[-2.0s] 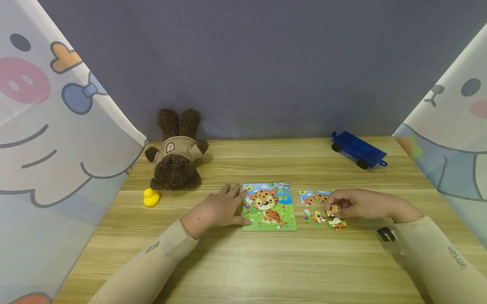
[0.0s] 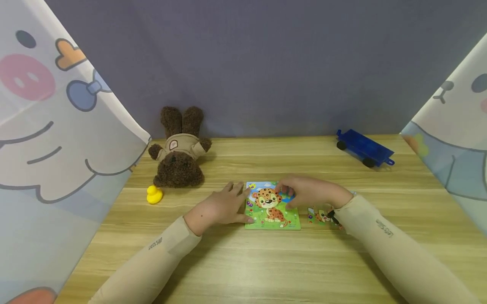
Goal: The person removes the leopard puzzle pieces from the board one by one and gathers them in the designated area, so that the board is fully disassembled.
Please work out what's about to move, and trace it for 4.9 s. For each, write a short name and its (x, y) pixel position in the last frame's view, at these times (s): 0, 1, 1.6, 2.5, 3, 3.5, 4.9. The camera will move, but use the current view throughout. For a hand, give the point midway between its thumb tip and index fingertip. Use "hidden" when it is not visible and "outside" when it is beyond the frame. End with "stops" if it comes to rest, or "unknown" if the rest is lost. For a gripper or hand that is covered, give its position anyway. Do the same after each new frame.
blue and green puzzle piece: (288, 203) (287, 202) (287, 201) (294, 194) (332, 193) (360, 215) (359, 217)
right hand: (280, 204) (281, 207) (279, 205) (291, 190) (330, 189) (358, 213) (351, 204)

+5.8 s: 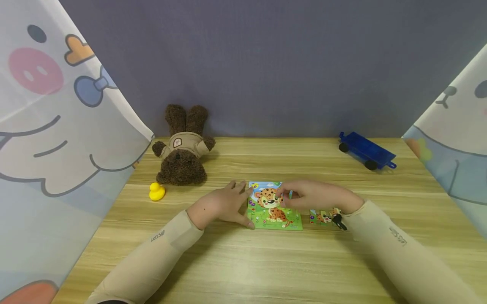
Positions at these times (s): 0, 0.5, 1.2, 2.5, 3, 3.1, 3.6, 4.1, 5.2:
green grass corner puzzle piece: (259, 220) (259, 220) (259, 220) hidden (262, 210) (262, 209) (279, 203) (306, 212) (322, 237)
right hand: (280, 205) (258, 210) (261, 219) (263, 208) (266, 204) (267, 203) (284, 195) (312, 205) (327, 230)

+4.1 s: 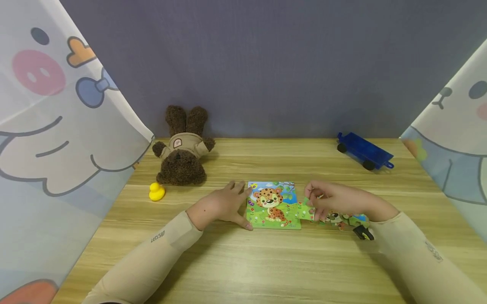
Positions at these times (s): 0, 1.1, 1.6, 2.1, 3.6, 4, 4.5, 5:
green grass corner puzzle piece: (304, 211) (321, 235) stops
right hand: (311, 204) (325, 229) (313, 207) (288, 206) (274, 221) (273, 220) (274, 218) (274, 216)

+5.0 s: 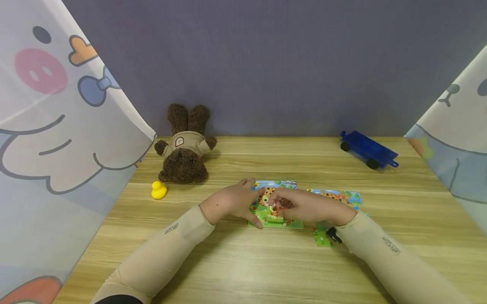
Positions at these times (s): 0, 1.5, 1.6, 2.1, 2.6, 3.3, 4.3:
leopard body puzzle piece: (277, 213) (346, 237) stops
right hand: (275, 215) (355, 236) (353, 236) (342, 225) (306, 207) (287, 216) (288, 219)

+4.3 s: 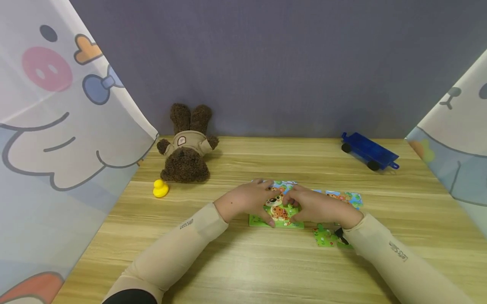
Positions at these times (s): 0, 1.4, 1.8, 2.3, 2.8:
leopard tail corner puzzle piece: (291, 215) (304, 212) (335, 218) (367, 236) (369, 241)
right hand: (289, 219) (306, 208) (339, 213) (372, 229) (375, 236)

